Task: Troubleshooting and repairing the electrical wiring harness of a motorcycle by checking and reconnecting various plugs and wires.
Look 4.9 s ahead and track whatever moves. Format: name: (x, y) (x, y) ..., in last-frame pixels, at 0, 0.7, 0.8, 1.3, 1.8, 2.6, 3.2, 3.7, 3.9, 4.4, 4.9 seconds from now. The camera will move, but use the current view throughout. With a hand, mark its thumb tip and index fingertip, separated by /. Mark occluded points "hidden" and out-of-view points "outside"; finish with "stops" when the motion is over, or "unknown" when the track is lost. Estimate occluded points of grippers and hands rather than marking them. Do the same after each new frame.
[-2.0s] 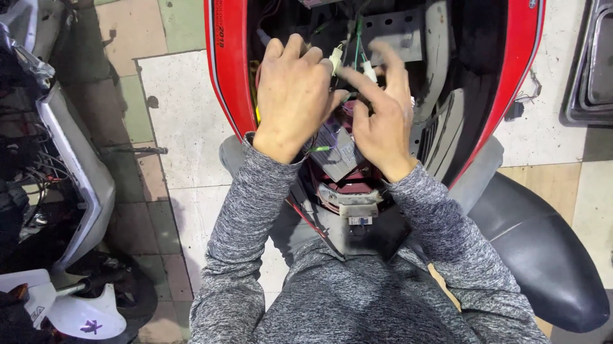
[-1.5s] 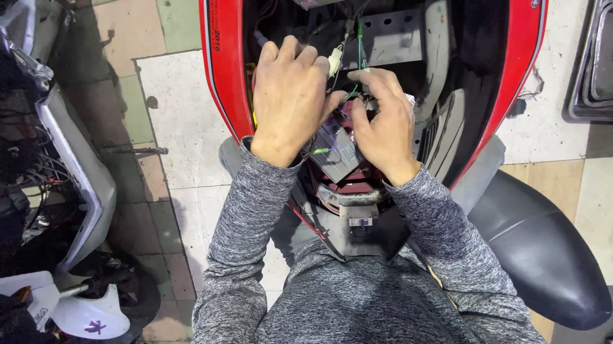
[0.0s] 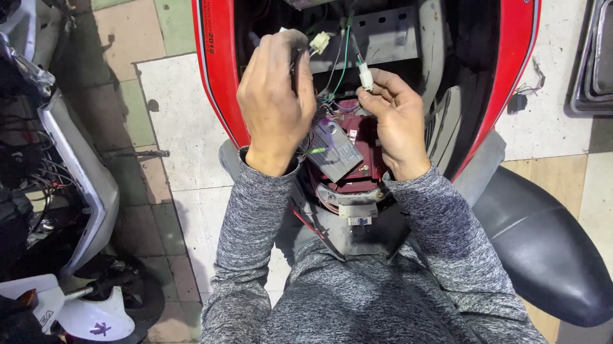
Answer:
multicolored wiring harness: (328, 103) (323, 100) (320, 101) (320, 105) (322, 108) (298, 119) stops
cream plug connector: (320, 43) (321, 46) (320, 47) (325, 50) (334, 60) (335, 69) (334, 67) (335, 72) (330, 55) (349, 58) (367, 61)
left hand: (301, 50)/(303, 46) (294, 81)/(292, 69) (295, 81)/(292, 69) (304, 84)/(290, 64) (326, 109)/(318, 101) (333, 71)/(337, 59) (331, 77)/(338, 61) (325, 76)/(335, 66) (328, 64)/(327, 54) (305, 53)/(311, 46) (325, 73)/(324, 52)
right hand: (359, 94)/(362, 73) (356, 95)/(365, 71) (357, 95)/(366, 71) (356, 98)/(367, 70) (329, 76)/(320, 84) (335, 83)/(333, 90) (343, 86)/(334, 84) (346, 92)/(337, 91) (344, 125)/(338, 128) (392, 91)/(392, 80) (390, 19)/(391, 13)

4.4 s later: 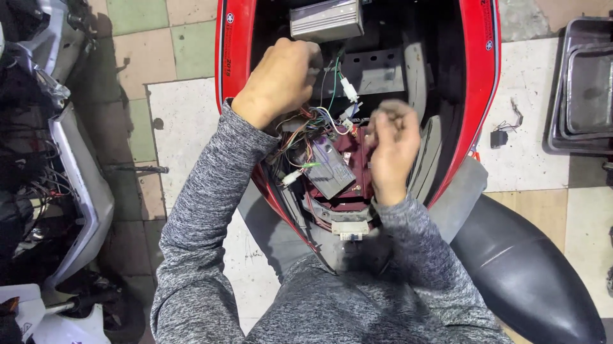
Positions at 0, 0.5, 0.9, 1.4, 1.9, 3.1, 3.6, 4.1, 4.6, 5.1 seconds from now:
multicolored wiring harness: (302, 129) (302, 129) (305, 136) (312, 131) (324, 118) (328, 114) (282, 103) stops
cream plug connector: (344, 86) (360, 90) (372, 92) (370, 108) (360, 110) hidden hidden hidden (362, 66) (354, 101)
left hand: (307, 80)/(312, 75) (324, 98)/(324, 81) (342, 97)/(347, 51) (324, 76)/(314, 68) (338, 68)/(336, 44) (338, 50)/(339, 55) (332, 58)/(334, 62) (332, 52)/(320, 52) (342, 57)/(335, 55) (346, 71)/(330, 59)
right hand: (381, 116)/(381, 106) (380, 57)/(381, 53) (363, 73)/(353, 70) (359, 85)/(353, 75) (353, 88)/(349, 75) (358, 71)/(351, 57) (349, 55)/(357, 52) (353, 68)/(355, 57) (358, 73)/(365, 58) (358, 95)/(356, 88)

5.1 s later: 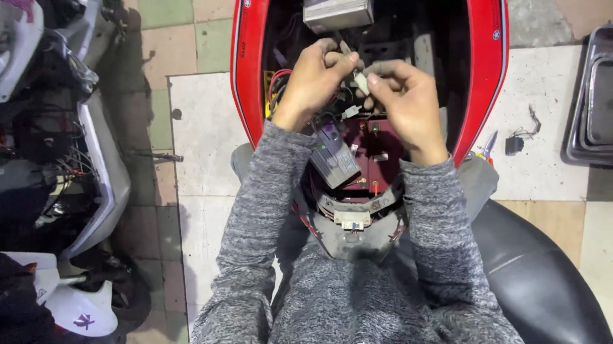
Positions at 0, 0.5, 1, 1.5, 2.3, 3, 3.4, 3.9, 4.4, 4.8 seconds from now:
multicolored wiring harness: (330, 103) (330, 103) (330, 103) (320, 97) (312, 87) (320, 90) (321, 88) (307, 96) (298, 92) (293, 95)
cream plug connector: (362, 83) (384, 53) (393, 57) (385, 61) hidden hidden hidden hidden hidden hidden
white plug with red and orange wires: hidden hidden hidden hidden hidden hidden hidden (340, 45) (352, 54) (350, 49)
left hand: (357, 55)/(343, 44) (344, 118)/(345, 90) (355, 134)/(353, 109) (309, 72)/(306, 59) (300, 75)/(306, 62) (310, 99)/(321, 54) (324, 80)/(327, 41) (291, 127)/(288, 135) (277, 103)/(288, 86) (269, 66)/(260, 44)
right hand: (367, 78)/(365, 72) (391, 43)/(382, 41) (402, 48)/(392, 44) (392, 54)/(384, 48) (335, 70)/(336, 77) (323, 72)/(314, 70) (324, 94)/(316, 94) (339, 85)/(340, 81) (347, 87)/(349, 82) (360, 87)/(349, 79)

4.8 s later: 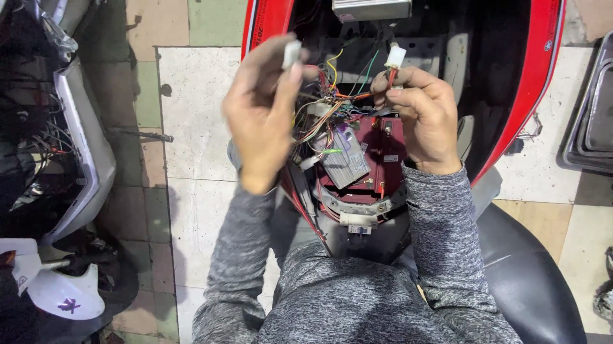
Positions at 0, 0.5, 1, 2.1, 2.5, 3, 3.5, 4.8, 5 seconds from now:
yellow terminal box: (294, 81) (294, 81) (294, 81) (294, 81) (294, 81) (294, 81) (277, 102) (339, 124) (377, 112)
multicolored wiring harness: (324, 105) (312, 86) (308, 89) (310, 86) (307, 85) (301, 114) (311, 100) (318, 128) (345, 125)
cream plug connector: hidden (427, 58) (397, 68) (392, 71) (391, 76) (363, 87) stops
white plug with red and orange wires: (396, 56) (394, 76) hidden hidden hidden (420, 72) stops
left hand: (297, 69)/(288, 41) (382, 89)/(391, 84) (389, 94)/(384, 77) (379, 83)/(377, 76) (386, 91)/(380, 81) (382, 139)/(386, 108) (383, 163)/(387, 148) (356, 161)/(354, 149) (386, 165)/(392, 166)
right hand: (391, 94)/(378, 83) (438, 50)/(431, 27) (407, 58)/(400, 45) (397, 67)/(397, 59) (393, 71)/(393, 64) (370, 102)/(400, 73) (282, 127)/(293, 123) (381, 146)/(379, 139) (399, 118)/(391, 114)

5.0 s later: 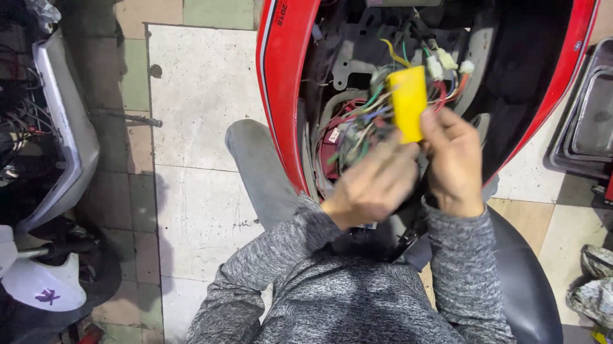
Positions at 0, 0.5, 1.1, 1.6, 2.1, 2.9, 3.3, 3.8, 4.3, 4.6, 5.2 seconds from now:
yellow terminal box: (409, 104) (445, 83) (447, 95) (438, 103) (443, 97) hidden hidden (452, 98) (450, 96) (449, 99) (437, 87)
gray metal controller box: (356, 148) (381, 140) (392, 155) (392, 155) (392, 155) (392, 155) (392, 155) (392, 155) (392, 155) (397, 151) (380, 134)
multicolored wiring harness: (372, 117) (411, 100) (416, 114) (410, 116) (415, 118) (428, 135) (427, 128) (429, 122) (424, 126) (427, 128) (414, 119)
pair of red wires: hidden (384, 109) (390, 123) (375, 132) (375, 129) (366, 154) (373, 151) (380, 122) (382, 112) (334, 119) (334, 119)
left hand: (411, 160)/(417, 161) (374, 137)/(371, 98) (378, 141)/(378, 145) (341, 144)/(359, 99) (365, 145)/(349, 160) (344, 218)/(339, 212) (350, 215)/(344, 170) (387, 126)/(380, 108) (368, 116)/(364, 119) (386, 159)/(382, 118) (387, 147)/(370, 105)
right hand: (422, 112)/(412, 108) (476, 83)/(453, 85) (491, 85)/(471, 109) (471, 73)/(457, 79) (482, 73)/(466, 81) (472, 115)/(468, 126) (480, 107)/(479, 119) (483, 87)/(488, 103) (479, 80)/(477, 97) (469, 80)/(467, 87) (476, 74)/(462, 74)

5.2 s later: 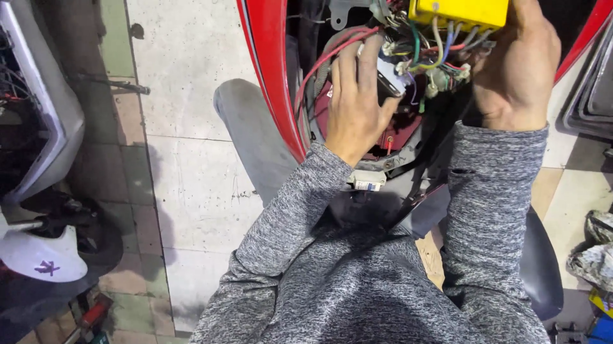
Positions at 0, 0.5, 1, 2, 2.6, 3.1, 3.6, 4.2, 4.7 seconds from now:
yellow terminal box: (460, 10) (475, 15) (462, 11) (451, 37) (447, 38) (466, 33) (463, 33) (447, 52) (455, 56)
gray metal controller box: (388, 75) (387, 81) (369, 94) (370, 99) (376, 111) (371, 81) (366, 81) (365, 90) (371, 101)
multicolored wiring harness: (431, 50) (427, 45) (410, 49) (397, 63) (396, 68) (407, 59) (403, 57) (393, 65) (404, 61)
left hand: (396, 94)/(376, 38) (402, 101)/(378, 93) (397, 129)/(392, 113) (371, 96)/(376, 91) (378, 83)/(365, 93) (384, 109)/(381, 103) (382, 102)/(379, 105) (377, 103)/(378, 115) (352, 88)/(356, 90)
right hand: outside (420, 88)/(445, 79) (407, 76)/(418, 62) (386, 98)/(408, 87) (386, 98)/(407, 87) (401, 84)/(416, 85) (398, 88)/(415, 88) (377, 114)/(396, 99) (394, 97)/(409, 96)

